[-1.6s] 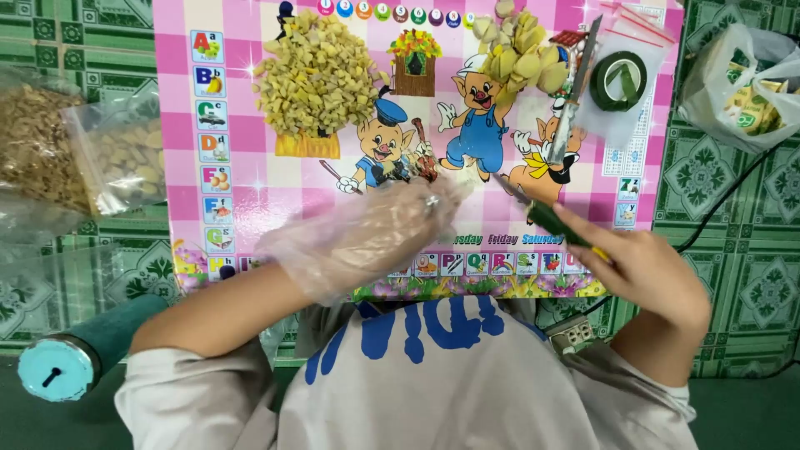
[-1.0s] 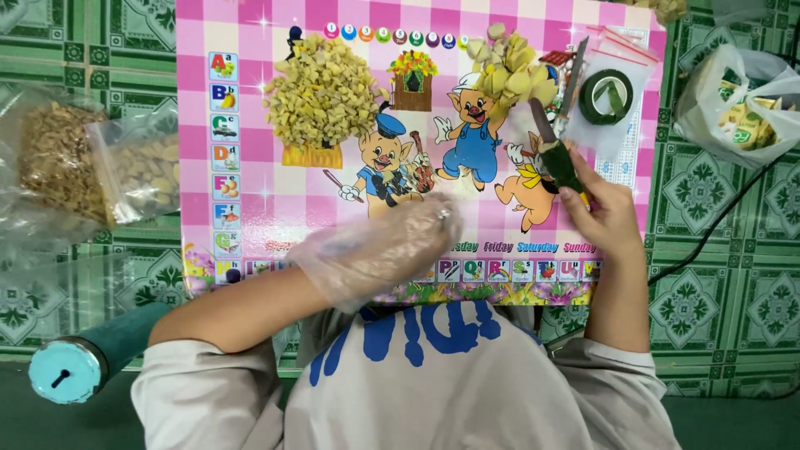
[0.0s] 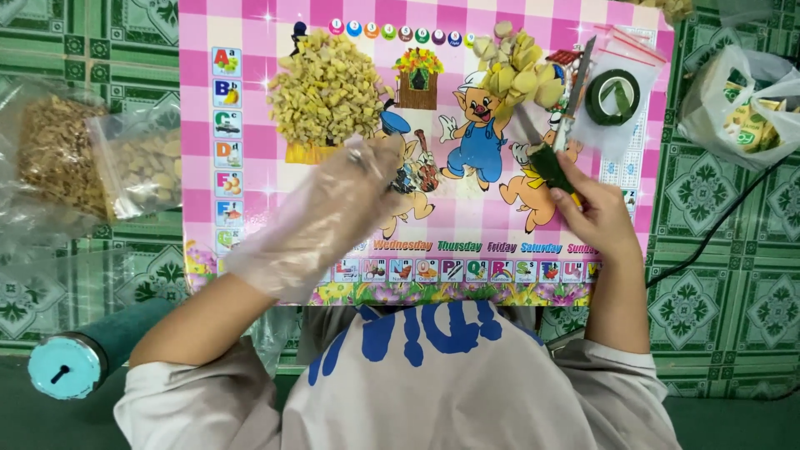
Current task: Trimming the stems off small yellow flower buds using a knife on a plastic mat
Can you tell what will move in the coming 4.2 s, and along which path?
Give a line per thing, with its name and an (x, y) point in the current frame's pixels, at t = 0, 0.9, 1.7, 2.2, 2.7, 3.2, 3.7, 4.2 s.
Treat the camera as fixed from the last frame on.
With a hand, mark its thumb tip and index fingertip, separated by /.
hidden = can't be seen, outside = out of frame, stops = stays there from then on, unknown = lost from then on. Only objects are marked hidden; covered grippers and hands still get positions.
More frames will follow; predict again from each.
knife with yellow handle and green tape: (548, 165) (458, 232) (445, 211) (442, 216) (440, 215) (475, 225) (476, 215) (444, 221)
left hand: (395, 191)/(400, 137) (382, 241)/(388, 159) (386, 226)/(392, 148) (393, 239)/(396, 160) (403, 210)/(421, 173) (389, 211)/(408, 169) (403, 215)/(410, 173) (391, 224)/(393, 175)
right hand: (557, 194)/(557, 154) (488, 251)/(463, 230) (476, 223)/(446, 209) (477, 230)/(446, 214) (473, 229)/(447, 210) (515, 247)/(483, 215) (510, 237)/(483, 212) (474, 241)/(445, 220)

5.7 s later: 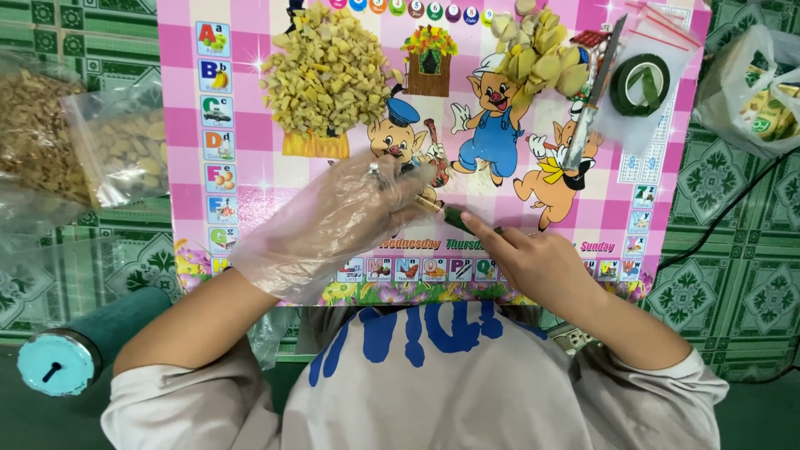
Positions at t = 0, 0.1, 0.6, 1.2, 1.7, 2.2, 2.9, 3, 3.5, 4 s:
knife with yellow handle and green tape: (459, 217) (459, 217) (468, 220) (527, 153) (527, 171) (542, 187) stops
left hand: (423, 220)/(433, 173) (406, 210)/(429, 182) (413, 211)/(436, 182) (409, 209)/(430, 182) (354, 62)/(340, 90) (346, 50)/(339, 46) (416, 29)/outside (555, 184)/outside (679, 200)/outside (462, 34)/outside
right hand: (493, 243)/(462, 214) (494, 243)/(463, 214) (508, 247)/(473, 218) (539, 201)/(534, 157) (583, 199)/(564, 163) (588, 155)/(578, 173) (525, 206)/(588, 131) (491, 233)/(589, 147) (451, 291)/(459, 292) (404, 257)/(376, 265)

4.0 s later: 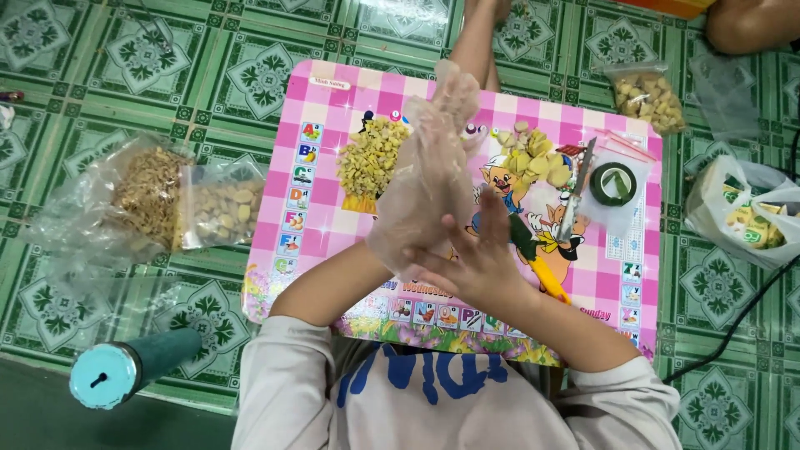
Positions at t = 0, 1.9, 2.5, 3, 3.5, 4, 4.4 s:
left hand: (455, 134)/(456, 96) (401, 87)/(426, 27) (525, 159)/(488, 42) (446, 95)/(530, 52) (506, 98)/(541, 73) (523, 310)/(608, 265) (532, 304)/(608, 265)
right hand: (418, 269)/(399, 253) (419, 285)/(424, 287) (406, 285)/(414, 286) (497, 223)/(490, 220) (521, 199)/(525, 149) (542, 205)/(523, 142) (531, 198)/(545, 144)

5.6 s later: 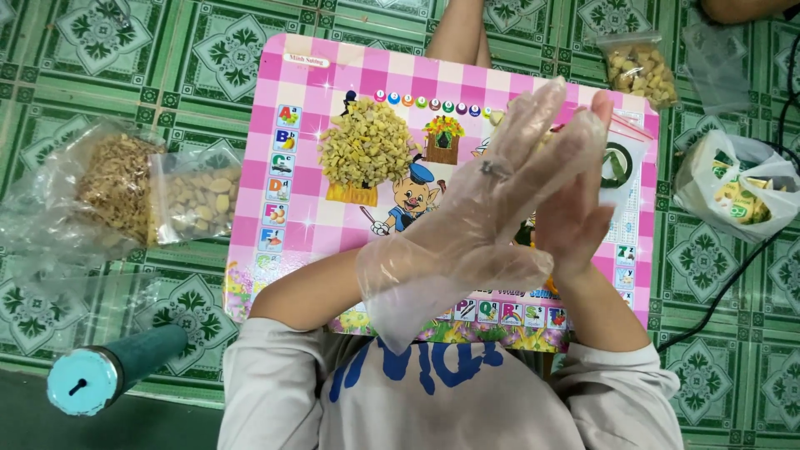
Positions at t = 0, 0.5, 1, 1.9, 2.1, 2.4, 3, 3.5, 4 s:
left hand: (552, 268)/(596, 147) (576, 297)/(636, 233) (574, 288)/(586, 136) (479, 162)/(503, 74) (471, 134)/(490, 110) (475, 166)/(467, 138) (542, 217)/(553, 222) (531, 272)/(561, 245) (563, 217)/(568, 174)
right hand: (614, 208)/(603, 107) (554, 224)/(610, 144) (550, 210)/(592, 164) (455, 303)/(426, 249) (458, 319)/(424, 273) (454, 328)/(421, 286) (461, 333)/(474, 331) (478, 348)/(480, 354) (504, 423)/(479, 389)

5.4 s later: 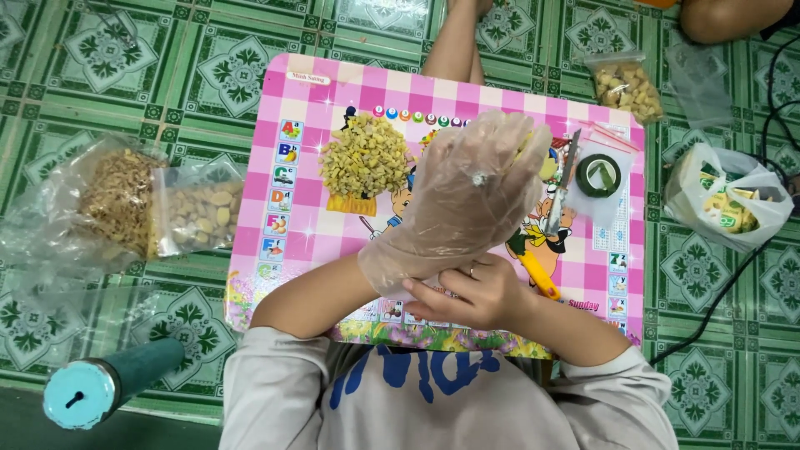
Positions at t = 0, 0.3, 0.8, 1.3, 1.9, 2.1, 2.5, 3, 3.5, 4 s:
knife with yellow handle and green tape: (518, 244) (518, 244) (518, 244) (518, 244) (518, 244) (518, 244) (518, 244) (518, 244) (526, 230) (626, 179)
left hand: (533, 176)/(547, 127) (522, 172)/(538, 121) (544, 191)/(536, 115) (558, 201)/(522, 110) (561, 238)/(538, 123) (557, 246)/(542, 133) (512, 179)/(537, 110) (496, 118)/(487, 135) (484, 143)/(481, 143) (482, 149)/(486, 142)
right hand: (407, 295)/(406, 281) (417, 272)/(401, 273) (404, 297)/(392, 298) (405, 304)/(382, 312) (397, 343)/(383, 350) (398, 348)/(382, 359) (412, 329)/(403, 327) (514, 269)/(509, 248) (520, 268)/(520, 235) (623, 208)/(625, 192)

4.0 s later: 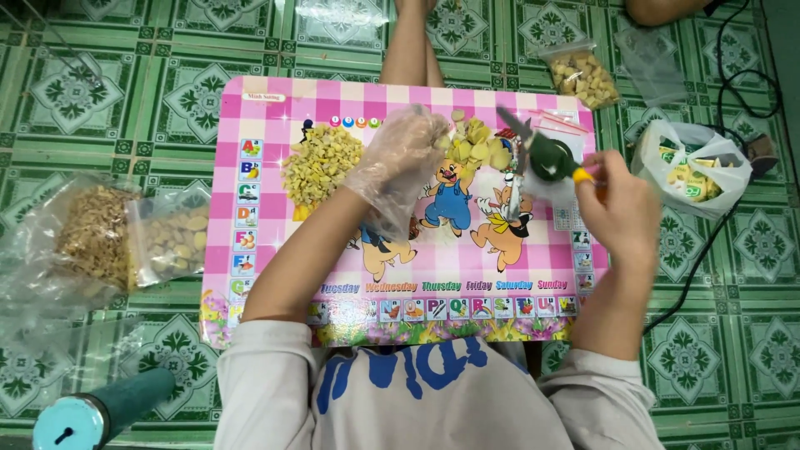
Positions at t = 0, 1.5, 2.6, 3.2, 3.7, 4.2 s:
knife with yellow handle and green tape: (550, 153) (520, 139) (489, 154) (457, 188) (450, 191) (448, 193)
left hand: (439, 143)/(442, 136) (441, 217)/(453, 216) (406, 214)/(428, 183) (414, 202)/(429, 192) (418, 212)/(432, 220) (412, 213)/(429, 213)
right hand: (585, 183)/(586, 167) (511, 178)/(511, 162) (485, 198)/(493, 175) (465, 210)/(470, 190) stops

